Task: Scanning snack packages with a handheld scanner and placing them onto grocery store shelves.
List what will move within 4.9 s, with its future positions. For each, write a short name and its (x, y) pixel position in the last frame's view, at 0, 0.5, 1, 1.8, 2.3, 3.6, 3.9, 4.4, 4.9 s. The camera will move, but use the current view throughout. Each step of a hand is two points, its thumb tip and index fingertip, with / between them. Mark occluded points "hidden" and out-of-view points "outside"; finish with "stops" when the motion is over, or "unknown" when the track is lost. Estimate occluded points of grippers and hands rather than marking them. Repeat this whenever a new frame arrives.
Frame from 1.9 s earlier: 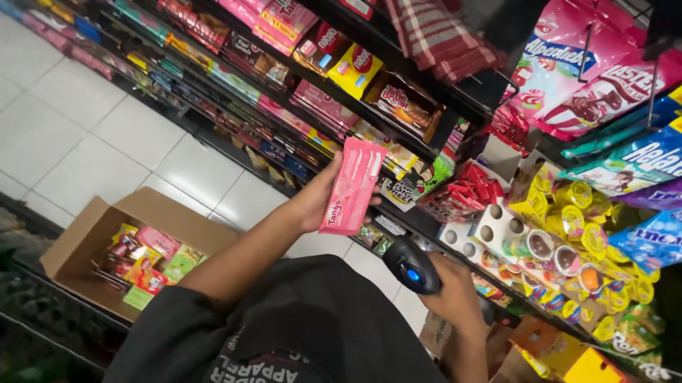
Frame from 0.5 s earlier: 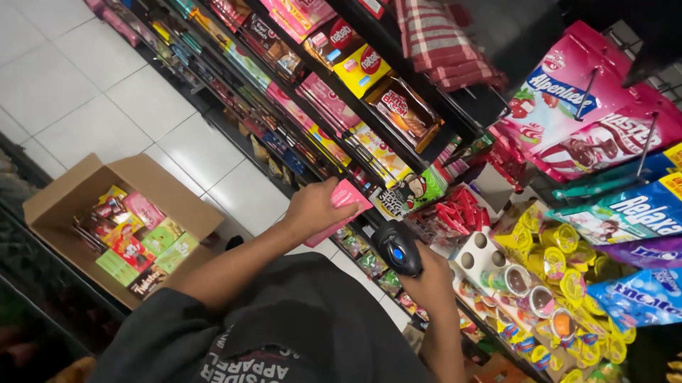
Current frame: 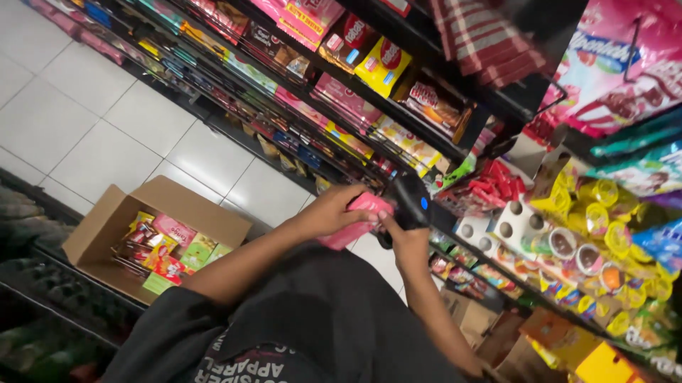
pink Tango wafer pack: (357, 218) (346, 210) (347, 214) (339, 186) (348, 182) (359, 201) (354, 213) (298, 187) (272, 158)
black handheld barcode scanner: (410, 202) (391, 200) (391, 199) (370, 227) (381, 228) (639, 113) outside outside outside
left hand: (375, 217)/(367, 198) (349, 209)/(347, 199) (355, 221)/(349, 199) (340, 184)/(335, 162) (349, 180)/(341, 172) (346, 171)/(350, 155) (338, 179)/(352, 169) (279, 162)/(294, 141) (250, 133)/(260, 136)
right hand: (382, 215)/(388, 202) (360, 214)/(371, 206) (361, 213)/(373, 213) (368, 241)/(376, 224) (377, 241)/(388, 226) (581, 148)/(613, 114) (592, 14)/(584, 16) outside (264, 217)/(282, 171)

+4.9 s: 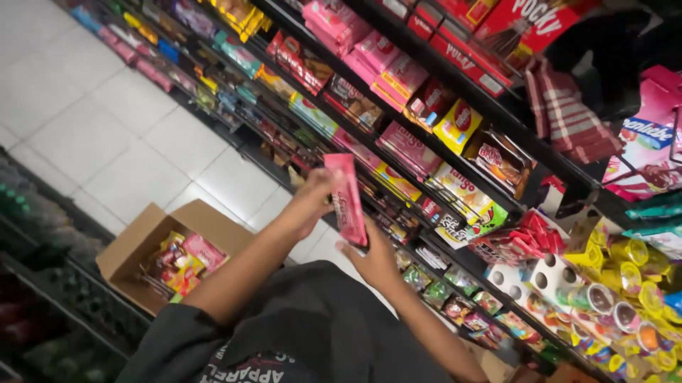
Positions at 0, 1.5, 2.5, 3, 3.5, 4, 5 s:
pink Tango wafer pack: (346, 200) (276, 10) (308, 24) (316, 27) (315, 23) stops
left hand: (330, 176)/(331, 177) (248, 14)/outside (339, 49)/outside (334, 50)/(306, 3) (328, 48)/outside (329, 45)/outside (327, 36)/outside
right hand: (336, 254)/(357, 213) (354, 178)/(351, 165) (344, 195)/(341, 185) (346, 211)/(345, 201) (351, 217)/(349, 207) stops

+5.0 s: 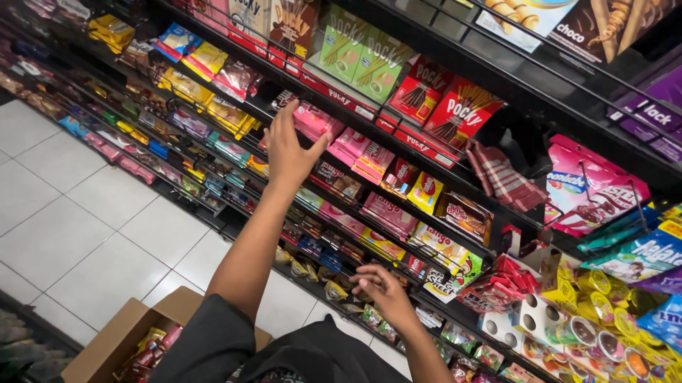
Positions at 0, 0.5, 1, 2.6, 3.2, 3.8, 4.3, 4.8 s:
pink Tango wafer pack: hidden hidden (188, 342) hidden (198, 331) (453, 348) (418, 317) (368, 291)
left hand: (330, 136)/(295, 102) (313, 156)/(282, 129) (261, 375)/(251, 375) (169, 340)/(167, 346) (218, 331)/(215, 332) (428, 365)/(429, 346) (417, 318)/(423, 302) (369, 287)/(380, 293)
right hand: (361, 280)/(358, 273) (352, 276)/(348, 269) (303, 331)/(295, 325) outside outside (451, 359)/(443, 348) (472, 297)/(481, 287) (486, 216)/(511, 206)

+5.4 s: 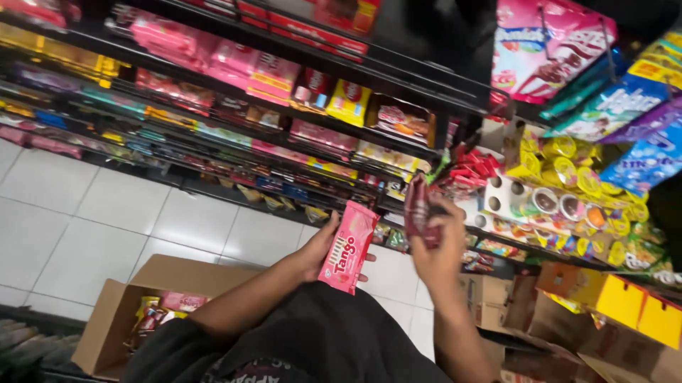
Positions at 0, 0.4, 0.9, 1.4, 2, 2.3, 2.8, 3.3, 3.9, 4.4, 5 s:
pink Tango wafer pack: (347, 248) (388, 234) (395, 247) (336, 222) (289, 226) (308, 218) (321, 218) (344, 214) (341, 219) (342, 236) (342, 237)
black handheld barcode scanner: (453, 19) (453, 19) (453, 19) (453, 19) (453, 19) outside (568, 125) (407, 231) (394, 239) stops
red and white plaid cloth: (421, 213) (392, 252) (456, 226) (391, 224) (424, 56) stops
left hand: (333, 210)/(374, 233) (363, 202)/(406, 228) (394, 222)/(402, 222) (319, 193)/(347, 185) (275, 205)/(303, 205) (309, 212)/(316, 208) (330, 205)/(315, 200) (348, 201)/(332, 202) (346, 205)/(336, 198) (350, 219)/(352, 202) (350, 223)/(352, 199)
right hand: (415, 229)/(431, 223) (401, 274)/(398, 259) (457, 241)/(465, 218) (421, 241)/(398, 224) (514, 18)/outside (471, 6)/outside (537, 146)/(580, 121) (411, 250)/(421, 222) (397, 254)/(404, 233) stops

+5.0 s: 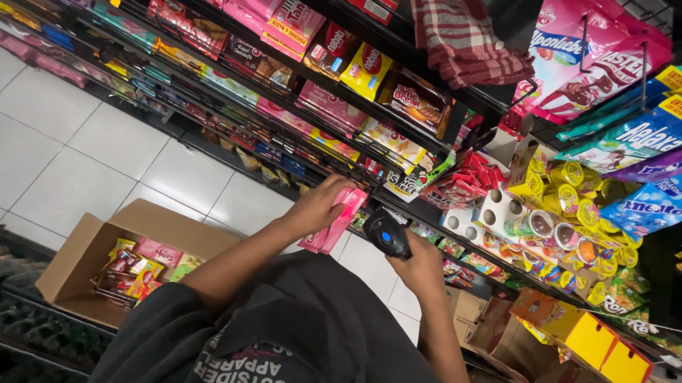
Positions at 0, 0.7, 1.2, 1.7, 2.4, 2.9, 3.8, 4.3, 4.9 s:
pink Tango wafer pack: (334, 219) (333, 219) (335, 219) (337, 219) (348, 206) (311, 218) (277, 171) (192, 150) (195, 153)
black handheld barcode scanner: (387, 234) (386, 234) (386, 235) (387, 234) (582, 132) outside outside stops
left hand: (345, 207)/(352, 184) (346, 211)/(355, 189) (347, 210)/(357, 188) (349, 210)/(359, 188) (363, 193)/(352, 165) (303, 189)/(294, 178) (276, 139)/(284, 136) (168, 139)/(160, 125) (171, 143)/(193, 150)
right hand: (388, 252)/(396, 231) (388, 251)/(394, 231) (388, 251)/(394, 231) (389, 251)/(398, 231) (542, 179)/(581, 125) outside (312, 180)/(308, 150) (234, 163)/(229, 154) (214, 151)/(212, 138)

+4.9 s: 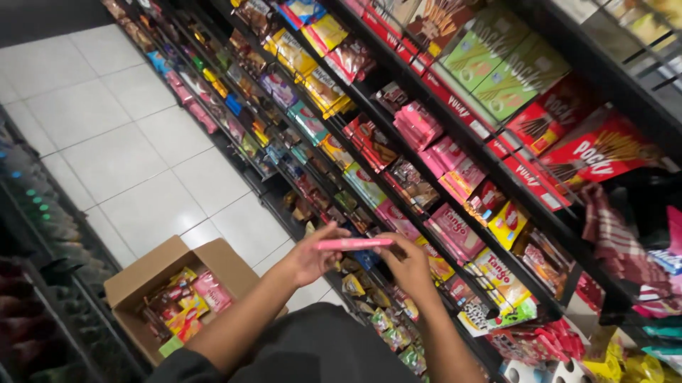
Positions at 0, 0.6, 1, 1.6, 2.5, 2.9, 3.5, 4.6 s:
pink Tango wafer pack: (354, 245) (353, 239) (317, 158) (381, 79) (411, 104) (426, 113) (429, 118) (428, 120)
left hand: (336, 229)/(347, 239) (319, 241)/(328, 208) (293, 186)/(288, 159) (371, 108)/(355, 94) (407, 101)/(394, 88) (441, 135)/(404, 85) (452, 134)/(417, 83) (444, 139)/(411, 91)
right hand: (375, 252)/(376, 241) (389, 239)/(386, 231) (419, 234)/(411, 224) (445, 237)/(437, 228) (453, 234)/(443, 226) (455, 236)/(445, 230) (454, 239)/(444, 232) (453, 242)/(443, 234)

